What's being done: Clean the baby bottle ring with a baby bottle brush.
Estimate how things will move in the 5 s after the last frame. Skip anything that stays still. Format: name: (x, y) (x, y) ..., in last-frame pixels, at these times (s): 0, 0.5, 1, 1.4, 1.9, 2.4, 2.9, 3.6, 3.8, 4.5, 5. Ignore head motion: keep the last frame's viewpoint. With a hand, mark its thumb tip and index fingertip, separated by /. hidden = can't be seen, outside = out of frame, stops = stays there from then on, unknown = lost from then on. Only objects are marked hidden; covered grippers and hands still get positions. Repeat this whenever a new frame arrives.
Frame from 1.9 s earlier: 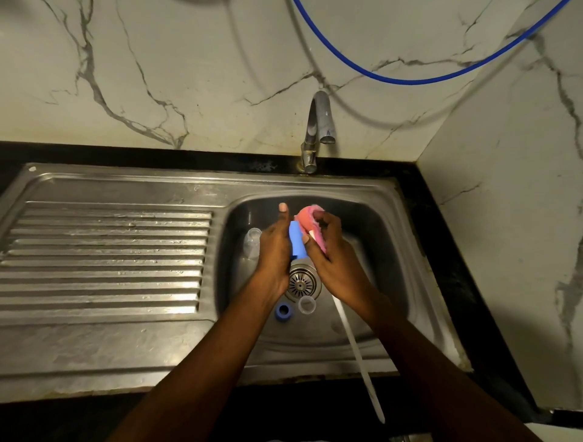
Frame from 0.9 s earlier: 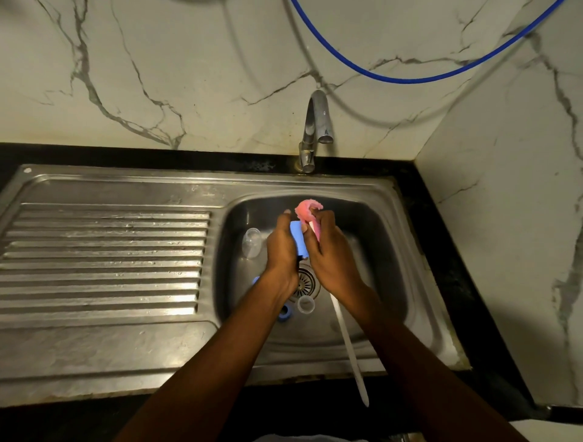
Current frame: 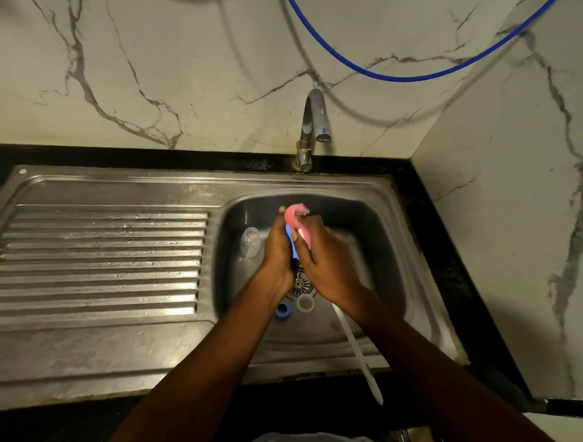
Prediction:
bottle brush with pink sponge head and white handle: (301, 228) (299, 238) (308, 228) (312, 229) (309, 225) (314, 224) (311, 227) (306, 228) (312, 224) (300, 237) (316, 224)
left hand: (289, 211)/(312, 225) (287, 227)/(301, 236) (288, 213)/(314, 224) (284, 224)/(301, 232) (290, 213)/(310, 224) (283, 212)/(306, 229) (286, 223)/(306, 230) (291, 215)/(310, 224) (287, 221)/(305, 231) (291, 218)/(306, 228) (274, 207)/(302, 227)
right hand: (295, 234)/(299, 220) (299, 242)/(302, 230) (300, 232)/(306, 221) (303, 235)/(307, 219) (302, 229)/(308, 217) (308, 228)/(313, 217) (303, 233)/(308, 221) (301, 234)/(305, 223) (306, 232)/(310, 219) (296, 242)/(299, 231) (309, 229)/(313, 217)

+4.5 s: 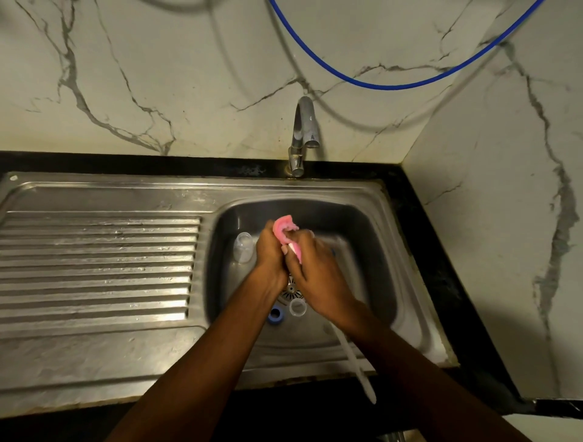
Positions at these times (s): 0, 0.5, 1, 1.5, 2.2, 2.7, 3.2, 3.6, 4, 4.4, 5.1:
bottle brush with pink sponge head and white handle: (290, 242) (305, 229) (297, 231) (301, 220) (305, 220) (305, 231) (303, 243) (318, 241) (306, 253) (339, 249) (356, 271)
light blue bottle cap: (289, 244) (289, 243) (284, 243) (289, 244) (296, 248) (295, 254) (294, 263) (300, 258) (296, 267) (299, 258) (323, 253)
left hand: (281, 223)/(296, 232) (265, 212)/(293, 231) (281, 226)/(298, 233) (271, 213)/(303, 228) (281, 221)/(296, 233) (285, 238)/(301, 242) (290, 242)/(306, 247) (289, 238)/(302, 246) (290, 248)/(301, 252) (284, 235)/(298, 251) (328, 258)/(318, 252)
right hand: (286, 246)/(289, 235) (298, 234)/(303, 222) (294, 236)/(296, 224) (294, 226)/(301, 212) (302, 226)/(305, 216) (302, 236)/(304, 223) (301, 247)/(302, 236) (313, 245)/(315, 238) (306, 257)/(306, 244) (335, 252)/(334, 244) (354, 253)/(345, 261)

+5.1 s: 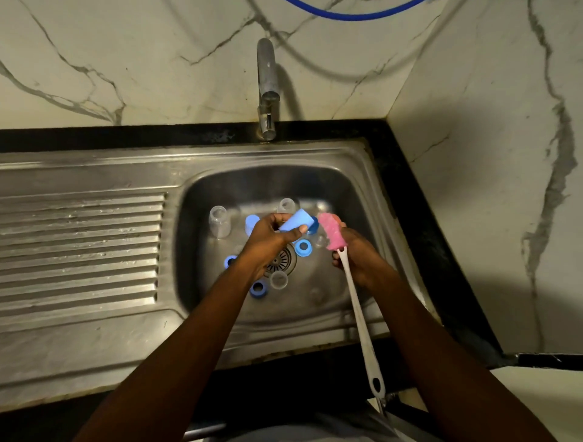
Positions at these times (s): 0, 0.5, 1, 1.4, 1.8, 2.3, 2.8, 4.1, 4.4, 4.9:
bottle brush with pink sponge head and white handle: (336, 240) (346, 248) (349, 247) (344, 248) (330, 250) (326, 251) (337, 242) (346, 232) (340, 226) (349, 284)
light blue bottle cap: (297, 223) (313, 241) (323, 262) (320, 260) (319, 262) (319, 262) (319, 262) (319, 262) (319, 262) hidden
dark blue domed bottle cap: (312, 226) (312, 226) (312, 226) (312, 226) (312, 226) (312, 226) (312, 226) (317, 222) (302, 217) (273, 243)
left hand: (305, 228)/(295, 222) (319, 249)/(308, 234) (322, 265)/(319, 246) (324, 262)/(314, 241) (276, 247)/(273, 248) (256, 277)/(264, 269) (268, 249)/(271, 248) (313, 228)/(315, 211) (301, 212)/(300, 209) (260, 224)/(271, 245)
right hand: (333, 221)/(324, 229) (350, 235)/(338, 243) (351, 232)/(339, 242) (344, 233)/(334, 244) (320, 230)/(317, 242) (319, 235)/(314, 251) (329, 224)/(324, 237) (347, 219)/(336, 230) (343, 209)/(331, 221) (284, 259)/(271, 246)

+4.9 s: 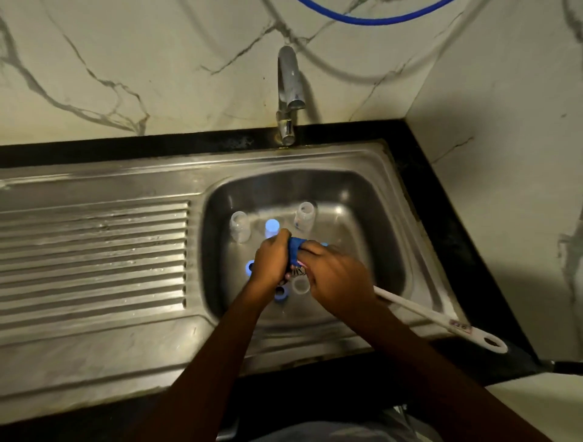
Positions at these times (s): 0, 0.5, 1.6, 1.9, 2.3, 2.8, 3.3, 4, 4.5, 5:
bottle brush with pink sponge head and white handle: (375, 291) (288, 265) (305, 267) (301, 262) (376, 272) (306, 254) (299, 265) (372, 278) (296, 249) (299, 263)
dark blue domed bottle cap: (296, 250) (285, 244) (291, 244) (288, 239) (287, 234) (294, 235) (289, 242) (280, 241) (291, 230) (290, 247)
left hand: (283, 231)/(294, 251) (271, 220)/(283, 238) (283, 225)/(297, 246) (279, 219)/(294, 236) (287, 204)/(290, 231) (281, 216)/(294, 229) (284, 217)/(297, 235) (279, 217)/(290, 239) (279, 206)/(295, 222) (282, 221)/(289, 244)
right hand: (308, 266)/(295, 253) (290, 273)/(284, 267) (291, 262)/(285, 244) (289, 249)/(284, 247) (305, 260)/(284, 246) (298, 245)/(291, 241) (287, 256)/(284, 252) (303, 267)/(281, 251) (295, 252)/(285, 244) (299, 270)/(289, 267)

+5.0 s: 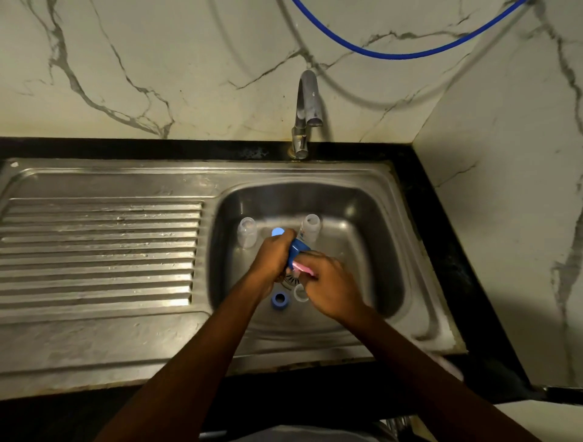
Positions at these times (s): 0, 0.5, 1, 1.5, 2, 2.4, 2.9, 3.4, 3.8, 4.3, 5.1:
bottle brush with pink sponge head and white handle: (304, 268) (307, 260) (302, 265) (311, 257) (300, 264) (311, 256) (305, 259) (332, 237) (298, 228) (295, 226) (297, 217)
dark blue domed bottle cap: (298, 252) (293, 241) (293, 241) (299, 241) (297, 246) (300, 238) (302, 242) (291, 240) (288, 239) (289, 242) (295, 241)
left hand: (291, 227)/(297, 249) (283, 226)/(298, 237) (290, 225)/(300, 239) (290, 221)/(308, 240) (289, 226)/(303, 239) (295, 216)/(310, 233) (295, 219)/(309, 234) (287, 218)/(295, 236) (290, 222)/(304, 229) stops
right hand: (304, 274)/(295, 271) (298, 251)/(292, 254) (294, 255)/(289, 255) (309, 262)/(297, 256) (304, 271)/(292, 266) (314, 260)/(300, 248) (301, 261)/(294, 258) (331, 232)/(326, 222) (297, 233)/(299, 222) (298, 231)/(295, 222) (301, 226)/(297, 218)

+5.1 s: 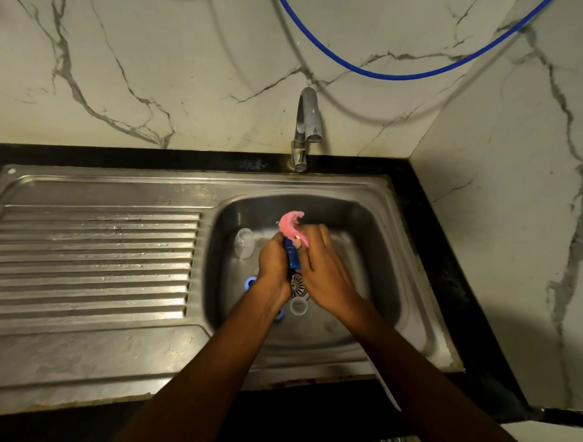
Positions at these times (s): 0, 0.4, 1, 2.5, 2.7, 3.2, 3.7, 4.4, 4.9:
bottle brush with pink sponge head and white handle: (294, 231) (289, 232) (301, 231) (312, 221) (302, 222) (308, 223) (297, 235) (306, 230) (312, 222)
dark blue domed bottle cap: (292, 254) (289, 257) (293, 248) (301, 245) (296, 241) (298, 244) (295, 257) (297, 246) (299, 245)
left hand: (291, 236)/(302, 241) (289, 231)/(298, 238) (294, 228)/(308, 233) (285, 212)/(309, 231) (296, 221)/(312, 230) (292, 222)/(305, 232) (299, 233)/(309, 239) (291, 216)/(314, 228) (288, 214)/(304, 232)
right hand: (298, 240)/(295, 232) (297, 242)/(294, 234) (303, 240)/(306, 237) (313, 234)/(314, 226) (300, 235)/(302, 229) (310, 233)/(311, 228) (301, 246)/(302, 241) (304, 241)/(306, 233) (312, 235)/(313, 226)

